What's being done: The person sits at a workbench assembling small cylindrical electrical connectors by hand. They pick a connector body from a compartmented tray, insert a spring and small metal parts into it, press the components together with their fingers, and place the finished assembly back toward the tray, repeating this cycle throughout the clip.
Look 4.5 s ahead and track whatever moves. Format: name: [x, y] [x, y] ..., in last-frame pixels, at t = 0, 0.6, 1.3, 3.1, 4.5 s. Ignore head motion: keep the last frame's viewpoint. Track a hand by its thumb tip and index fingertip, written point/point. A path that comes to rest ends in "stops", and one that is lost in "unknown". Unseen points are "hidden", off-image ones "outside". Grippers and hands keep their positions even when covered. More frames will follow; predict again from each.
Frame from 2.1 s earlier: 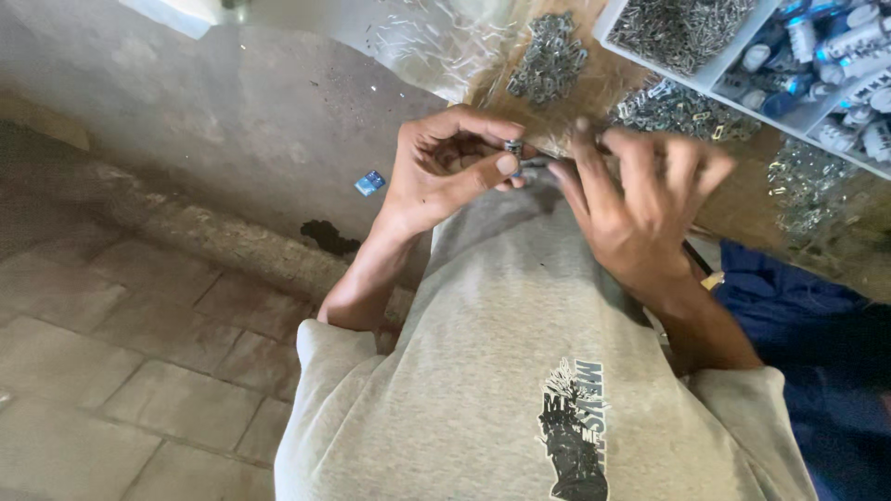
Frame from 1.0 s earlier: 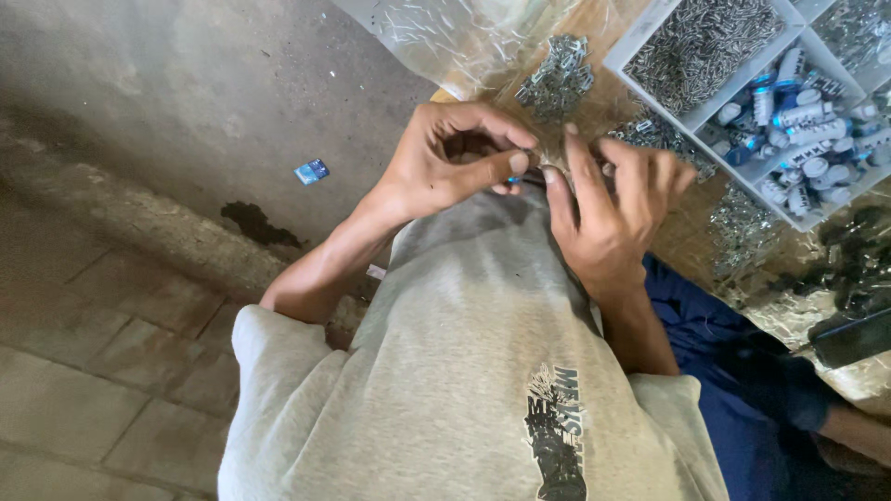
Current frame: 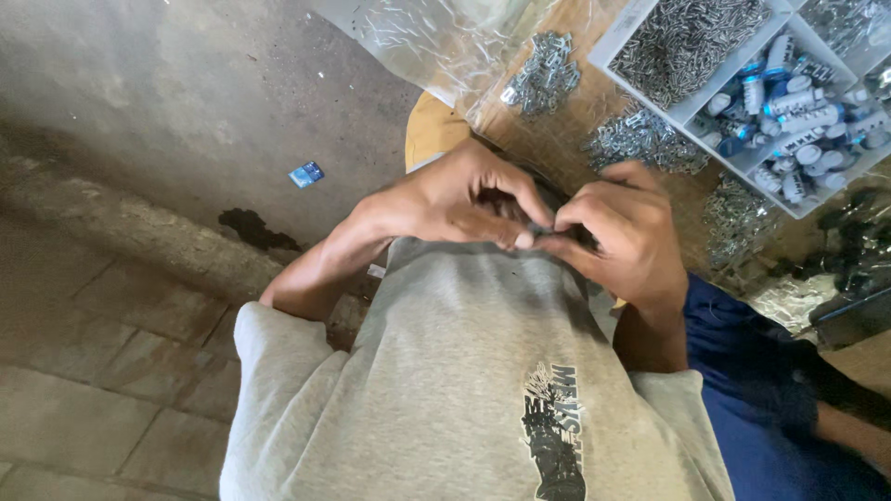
grey cylindrical connector body with blue end: [537, 232] [541, 190] [559, 262] hidden hidden
left hand: [524, 232]/[543, 216] [534, 194]/[549, 170] [551, 271]/[567, 253] [610, 148]/[630, 133] [616, 51]/[630, 11]
right hand: [535, 240]/[566, 217] [557, 194]/[562, 201] [566, 275]/[603, 265] unknown

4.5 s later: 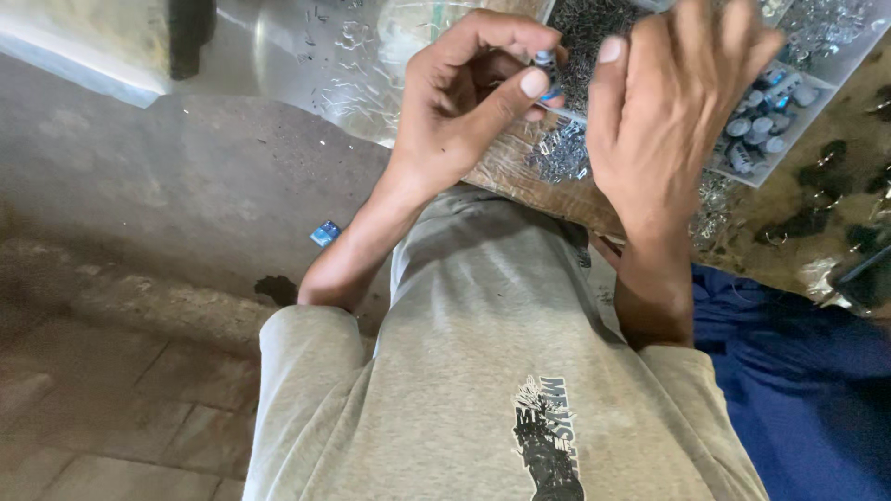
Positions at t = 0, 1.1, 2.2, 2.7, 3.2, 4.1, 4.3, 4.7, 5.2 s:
grey cylindrical connector body with blue end: [546, 75] [586, 97] [584, 107] [560, 89] [553, 76] [585, 100] stops
left hand: [536, 83]/[537, 49] [574, 107]/[584, 70] [574, 115]/[583, 84] [550, 96]/[554, 61] [545, 82]/[546, 49] [576, 103]/[588, 74] [578, 109]/[588, 81] [578, 103]/[585, 75] [568, 108]/[577, 75]
right hand: [620, 62]/[634, 66] [617, 92]/[627, 93] [587, 105]/[615, 114] [601, 79]/[609, 75] [621, 59]/[628, 64] [589, 95]/[612, 94] [588, 93]/[612, 96] [584, 89]/[614, 96] [614, 87]/[617, 94]

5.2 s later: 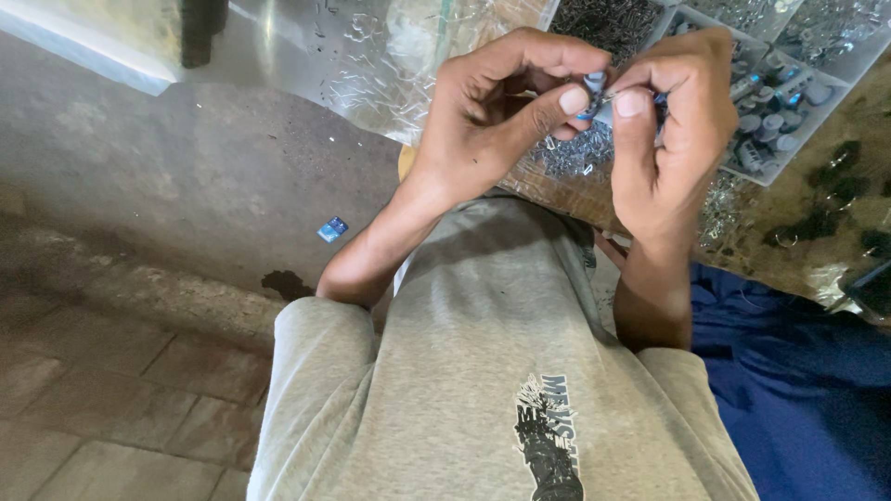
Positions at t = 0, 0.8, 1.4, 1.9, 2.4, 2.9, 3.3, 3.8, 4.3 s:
grey cylindrical connector body with blue end: [592, 95] [599, 95] [596, 101] [575, 108] [550, 69] [586, 75] [587, 83] stops
left hand: [576, 100]/[586, 67] [587, 102]/[598, 68] [583, 110]/[595, 77] [562, 101]/[577, 75] [533, 71]/[544, 39] [573, 82]/[579, 47] [575, 87]/[583, 50] [571, 92]/[577, 59] [553, 77]/[568, 42]
right hand: [624, 79]/[627, 87] [611, 81]/[631, 85] [601, 91]/[626, 93] [593, 75]/[634, 69] [629, 50]/[634, 42] [618, 69]/[622, 81] [607, 77]/[619, 82] [589, 83]/[611, 95] [826, 241]/[844, 221]

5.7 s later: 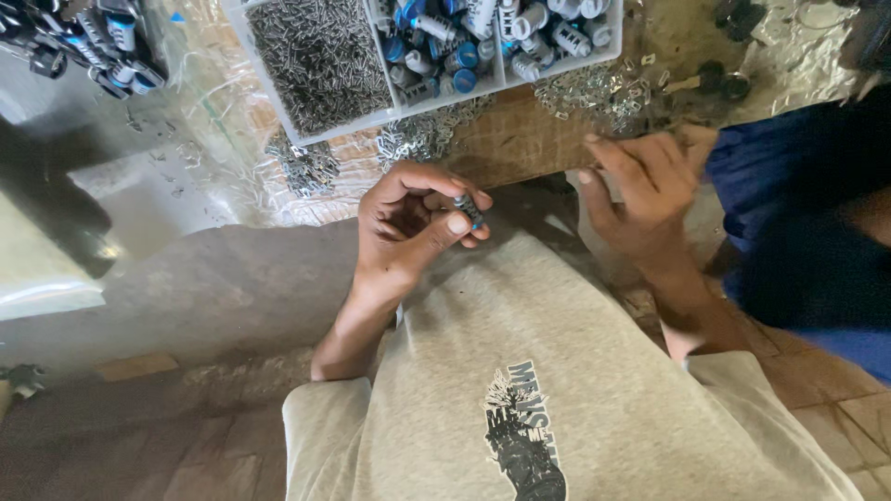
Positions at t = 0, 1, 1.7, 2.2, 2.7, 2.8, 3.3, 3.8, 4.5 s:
grey cylindrical connector body with blue end: [468, 212] [499, 211] [477, 226] [461, 211] [478, 229] [477, 254] [438, 207] [450, 202] [416, 221]
left hand: [463, 217]/[454, 190] [489, 219]/[488, 190] [477, 241]/[477, 216] [456, 220]/[454, 188] [473, 245]/[474, 222] [466, 252]/[467, 231] [437, 219]/[430, 188] [453, 215]/[450, 186] [416, 225]/[407, 199]
right hand: [587, 162]/[599, 134] [551, 181]/[559, 184] [493, 226]/[507, 173] [488, 201]/[496, 200] [486, 240]/[496, 213] [485, 247]/[490, 197] [475, 197]/[470, 200] [461, 225]/[478, 229] [474, 196]/[468, 192]

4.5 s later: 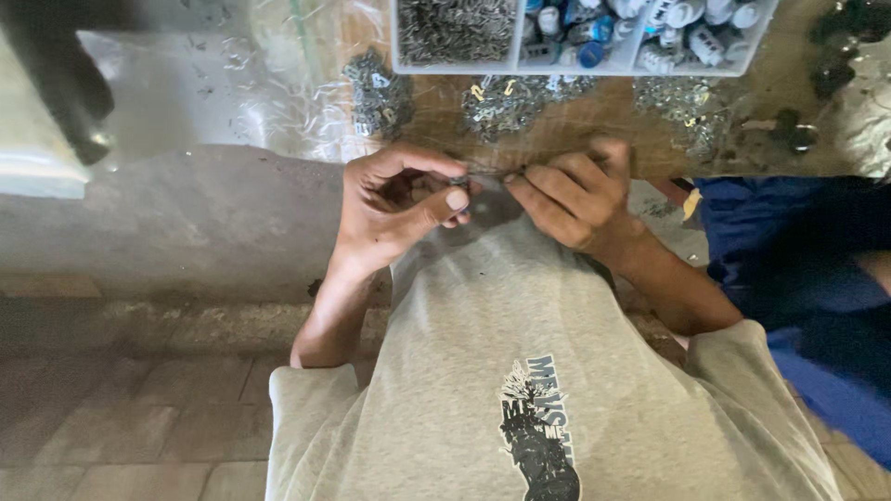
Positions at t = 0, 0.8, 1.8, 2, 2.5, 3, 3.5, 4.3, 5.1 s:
grey cylindrical connector body with blue end: [461, 193] [518, 194] [407, 175] [433, 179] [427, 175] [406, 174] [436, 179] [467, 175] [651, 24]
left hand: [460, 198]/[457, 168] [509, 196]/[518, 167] [400, 176]/[395, 150] [424, 184]/[425, 153] [427, 177]/[427, 153] [398, 172]/[395, 148] [432, 180]/[435, 149] [468, 194]/[456, 163] [518, 191]/[527, 162]
right hand: [515, 184]/[514, 178] [528, 187]/[564, 204] [466, 164]/[464, 150] [470, 174]/[460, 176] [441, 171]/[441, 176] [451, 157]/[451, 146] [438, 169]/[451, 183] [757, 136]/[776, 122] [547, 166]/[556, 111]

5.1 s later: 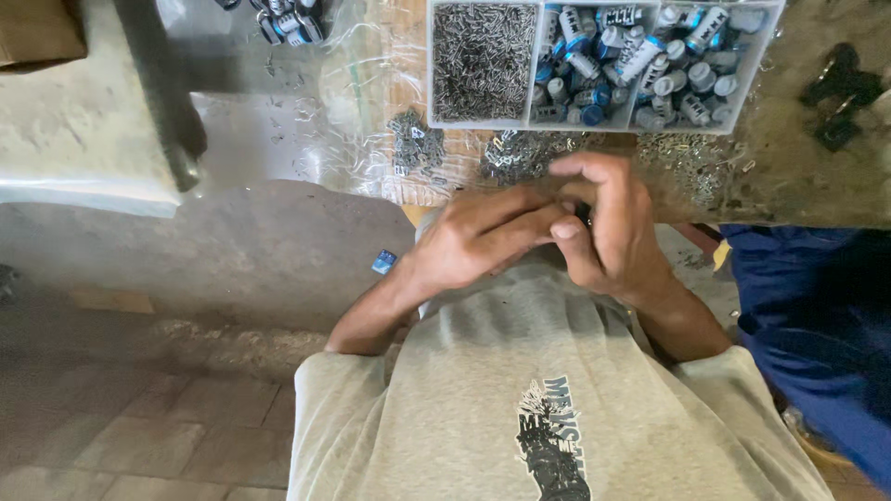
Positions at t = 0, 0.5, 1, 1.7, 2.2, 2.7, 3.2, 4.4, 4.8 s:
grey cylindrical connector body with blue end: [661, 92] outside hidden hidden hidden hidden hidden hidden hidden
grey cylindrical connector body with blue end: hidden hidden hidden [428, 57] [465, 69] [509, 77] [512, 82] [517, 86] [520, 89]
key with black plastic head: [582, 213] [727, 178] [854, 147] hidden hidden hidden hidden hidden hidden
left hand: [544, 232]/[552, 206] [517, 203]/[500, 183] [559, 95]/[577, 63] [461, 59]/[429, 55] [471, 90]/[451, 32] [500, 89]/[496, 53] [505, 92]/[501, 54] [506, 100]/[501, 57] [516, 101]/[508, 67]
right hand: [570, 210]/[578, 163] [883, 232]/[769, 128] [838, 172]/[851, 147] [541, 80]/[552, 42] [546, 23]/[567, 25] [524, 60]/[536, 59] [535, 65]/[536, 69] [552, 73]/[557, 71] [528, 84]/[550, 89]

